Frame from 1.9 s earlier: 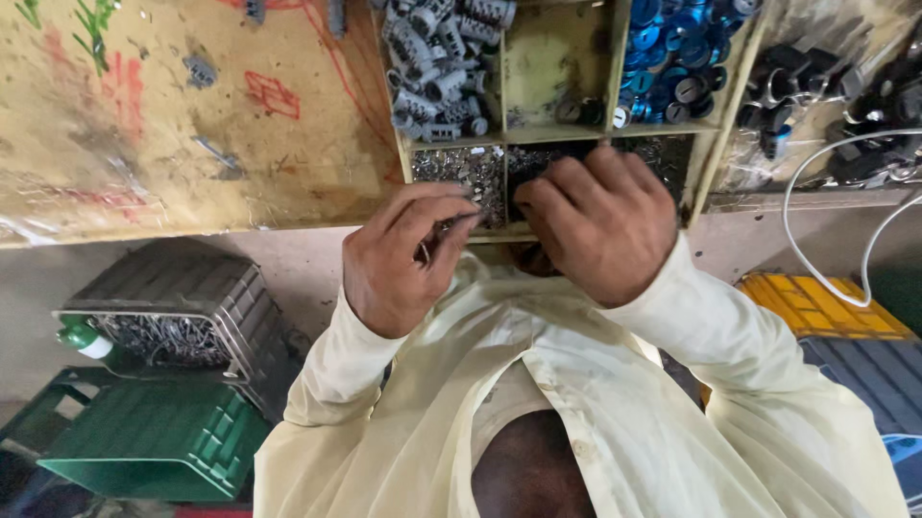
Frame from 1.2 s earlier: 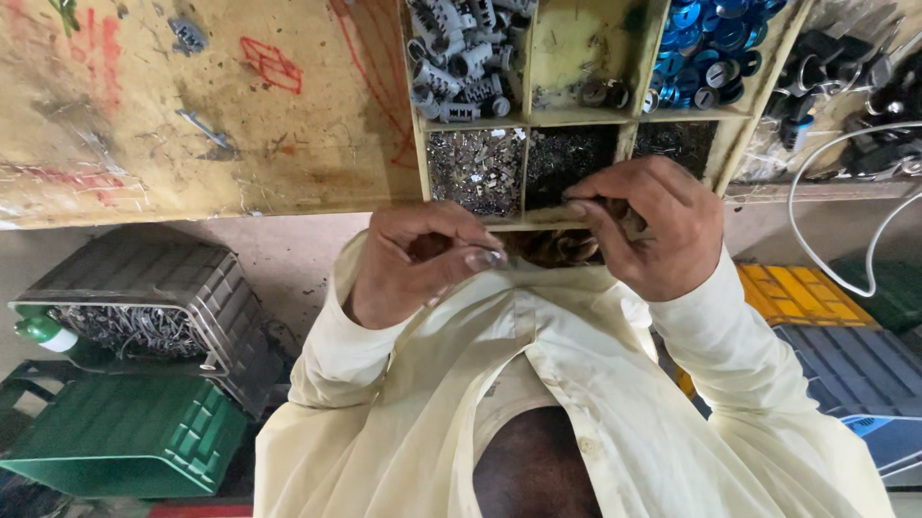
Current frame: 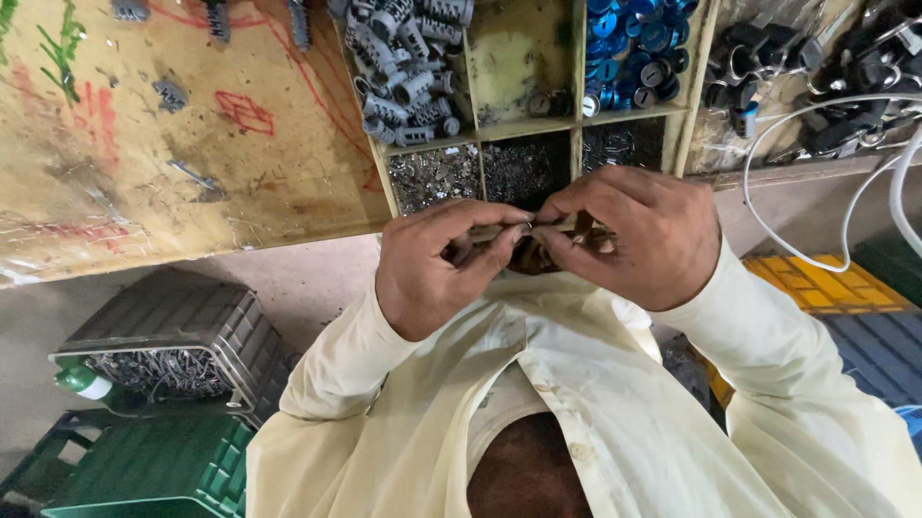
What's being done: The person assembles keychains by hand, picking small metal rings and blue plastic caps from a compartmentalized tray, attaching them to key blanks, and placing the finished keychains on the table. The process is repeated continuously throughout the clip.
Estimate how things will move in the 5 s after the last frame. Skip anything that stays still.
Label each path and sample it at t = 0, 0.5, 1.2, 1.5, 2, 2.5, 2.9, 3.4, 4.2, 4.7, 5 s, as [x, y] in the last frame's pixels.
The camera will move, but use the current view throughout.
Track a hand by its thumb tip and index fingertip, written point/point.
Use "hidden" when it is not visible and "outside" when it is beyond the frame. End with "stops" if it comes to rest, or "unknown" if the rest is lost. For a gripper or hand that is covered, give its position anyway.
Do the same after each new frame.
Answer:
grey lock cylinder: hidden hidden hidden hidden hidden [375, 93] [527, 239] [538, 238] [547, 274] [552, 200] [562, 223]
blue cap: hidden hidden hidden hidden hidden hidden hidden hidden hidden [624, 121] [575, 215]
tiny silver metal plate: [526, 226] [540, 228] [592, 230] [605, 214] [569, 221] [400, 228] [503, 239] hidden hidden hidden hidden
left hand: [510, 242]/[513, 216] [523, 245]/[523, 225] [586, 239]/[590, 224] [592, 218]/[609, 206] [557, 230]/[563, 221] [394, 235]/[394, 218] [490, 253]/[483, 238] [519, 253]/[501, 234] [533, 291]/[557, 250] [533, 234]/[547, 176] [552, 235]/[578, 201]
right hand: [557, 233]/[567, 214] [594, 187]/[601, 176] [648, 205]/[661, 195] [617, 221]/[644, 220] [574, 228]/[596, 221] [412, 110]/[399, 78] [540, 233]/[533, 214] [550, 230]/[555, 217] [548, 276]/[566, 286] [635, 127]/[657, 107] [597, 227]/[609, 206]

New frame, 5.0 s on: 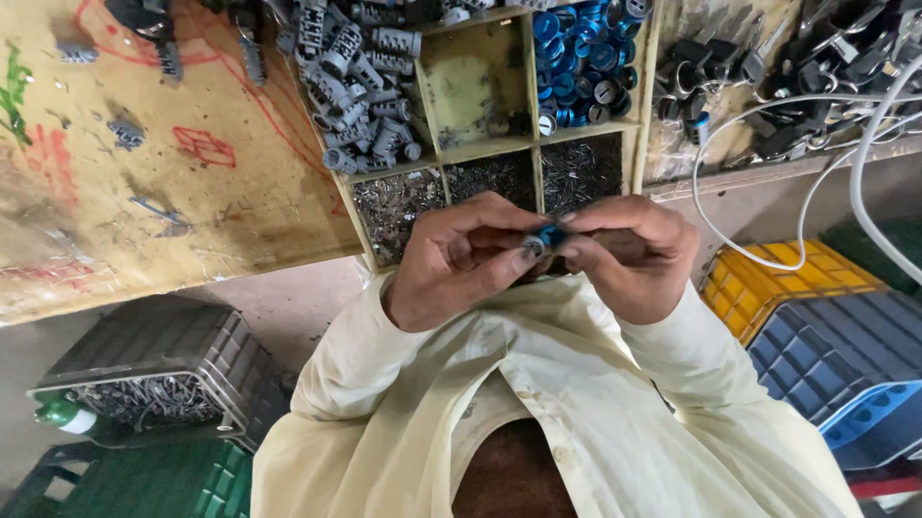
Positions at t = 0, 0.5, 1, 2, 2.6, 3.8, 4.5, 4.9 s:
grey lock cylinder: [533, 246] [539, 245] [569, 217] [641, 149] hidden hidden hidden hidden
blue cap: [549, 235] [547, 273] [545, 320] [631, 152] hidden [758, 60] stops
black-headed keys on ring: hidden hidden hidden [708, 137] hidden [738, 82] stops
tiny silver metal plate: hidden hidden hidden hidden hidden [469, 216] [541, 233] [554, 230]
left hand: [524, 258]/[547, 224] [531, 268]/[548, 224] [541, 335]/[565, 312] [648, 171]/[655, 135] [574, 241]/[583, 167] [467, 230]/[449, 207] [521, 245]/[531, 228] [535, 243]/[546, 224]
right hand: [570, 244]/[580, 225] [586, 262]/[566, 254] [570, 313]/[568, 308] [712, 179]/[725, 151] [724, 134]/[720, 104] [541, 221]/[543, 204] [570, 233]/[568, 222] [577, 234]/[576, 227]

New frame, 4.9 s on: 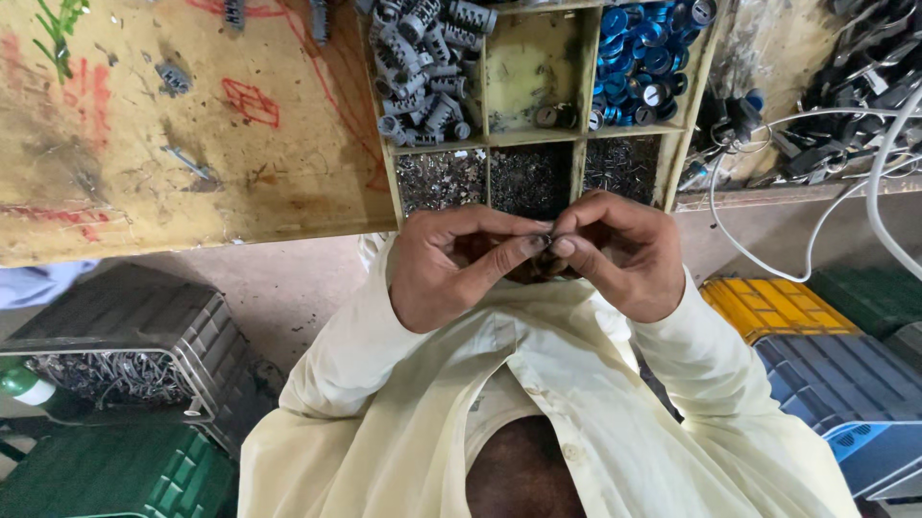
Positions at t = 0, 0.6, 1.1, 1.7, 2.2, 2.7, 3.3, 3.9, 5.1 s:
grey lock cylinder: hidden hidden hidden hidden hidden hidden [432, 118] [480, 214] [533, 267]
tiny silver metal plate: [546, 237] [544, 244] [540, 233] [583, 228] [557, 229] [507, 230] [408, 202] [456, 225] hidden
left hand: [527, 248]/[540, 230] [534, 253]/[544, 243] [538, 242]/[537, 223] [565, 238]/[581, 226] [541, 237]/[552, 225] [502, 257]/[492, 227] [413, 218]/[408, 196] [442, 239]/[431, 223] [523, 270]/[541, 240]
right hand: [566, 244]/[566, 237] [608, 194]/[617, 185] [624, 193]/[627, 184] [596, 244]/[618, 241] [564, 240]/[583, 235] [539, 244]/[524, 237] [443, 149]/[450, 130] [495, 215]/[509, 180] [552, 266]/[562, 265]

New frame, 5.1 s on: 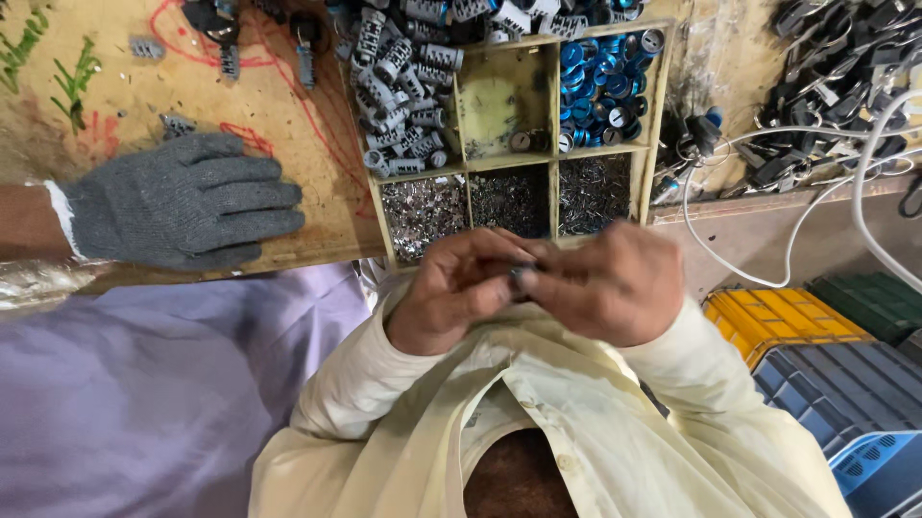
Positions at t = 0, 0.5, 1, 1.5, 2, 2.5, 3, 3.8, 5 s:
grey lock cylinder: [520, 281] [535, 235] [541, 237] [570, 268] [644, 189] [631, 183] hidden hidden hidden
blue cap: hidden [603, 154] [551, 242] [587, 271] [663, 193] [652, 184] hidden hidden hidden
black-headed keys on ring: hidden hidden hidden hidden [754, 162] [680, 183] hidden hidden hidden
tiny silver metal plate: hidden hidden hidden hidden hidden hidden hidden [461, 230] [475, 251]
left hand: [511, 283]/[525, 255] [528, 265]/[535, 211] [532, 259]/[537, 218] [583, 283]/[589, 254] [647, 200]/[655, 176] [645, 196]/[644, 166] [515, 237]/[508, 208] [459, 247]/[451, 231] [465, 263]/[465, 247]
right hand: [539, 279]/[545, 276] [616, 165]/[628, 152] [573, 250]/[577, 230] [595, 279]/[608, 250] [765, 181]/[784, 166] [675, 193]/[684, 177] [636, 167]/[641, 152] [544, 225]/[544, 207] [532, 189]/[527, 176]

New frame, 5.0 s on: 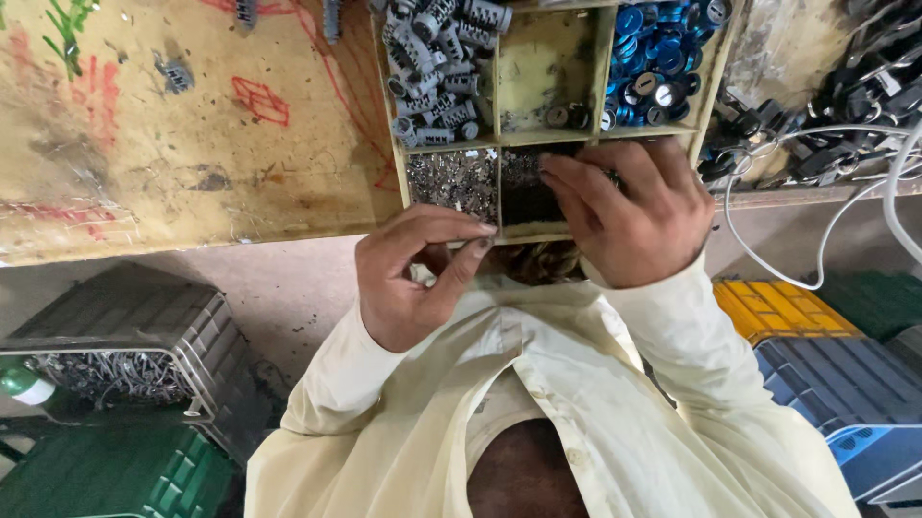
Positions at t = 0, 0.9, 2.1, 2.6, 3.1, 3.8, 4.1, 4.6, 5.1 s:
tiny silver metal plate: [490, 236] [558, 221] [531, 222] [576, 239] [586, 220] [621, 222] [648, 220] [586, 210] [472, 232]
left hand: [478, 248]/[479, 231] [534, 231]/[541, 210] [523, 234]/[528, 215] [563, 255]/[567, 232] [567, 222]/[586, 220] [614, 232]/[615, 215] [645, 242]/[645, 211] [565, 218]/[572, 203] [466, 237]/[460, 220]
right hand: [554, 171]/[552, 157] [584, 224]/[589, 211] [581, 194]/[585, 184] [609, 196]/[616, 187] [589, 235]/[623, 231] [614, 226]/[649, 227] [634, 229]/[665, 229] [654, 217]/[642, 197] [513, 40]/[506, 11]

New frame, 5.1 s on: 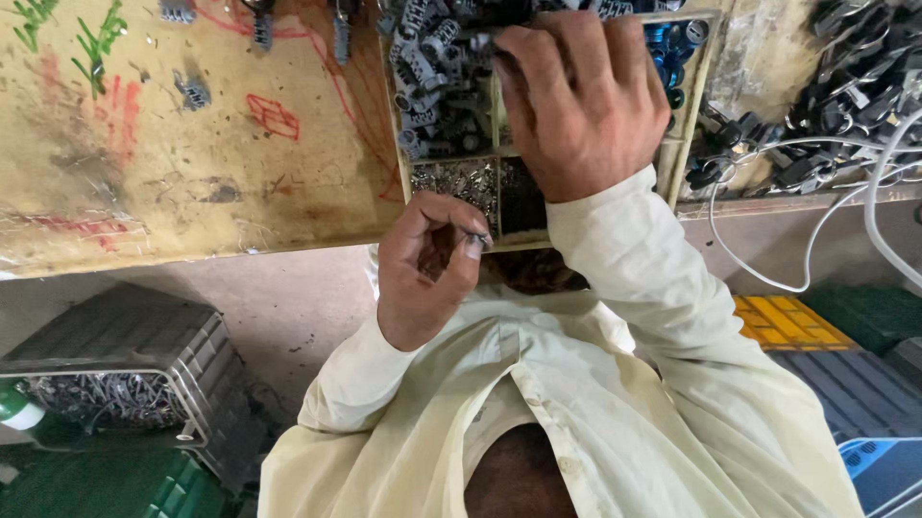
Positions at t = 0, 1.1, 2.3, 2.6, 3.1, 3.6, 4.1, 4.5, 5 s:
grey lock cylinder: [483, 45] [552, 252] [591, 228] [595, 226] [640, 200] [690, 170] [680, 189] hidden hidden
blue cap: hidden hidden [625, 207] [598, 219] [591, 280] [707, 175] [699, 194] hidden hidden
black-headed keys on ring: hidden hidden hidden hidden hidden [779, 178] [710, 191] hidden hidden
tiny silver metal plate: [481, 239] [539, 247] hidden hidden hidden hidden hidden hidden hidden
left hand: [475, 243]/[470, 227] [535, 261]/[516, 248] [577, 258]/[587, 204] [578, 243]/[595, 207] [578, 304]/[595, 271] [692, 186]/[709, 153] [700, 199]/[698, 162] [820, 449]/[879, 463] [738, 397]/[755, 448]
right hand: [522, 62]/[517, 36] [565, 253]/[572, 235] [633, 205]/[649, 179] [619, 229]/[627, 213] [600, 276]/[601, 265] [753, 175]/[784, 159] [685, 212]/[715, 186] [788, 169]/[805, 148] [534, 221]/[534, 205]

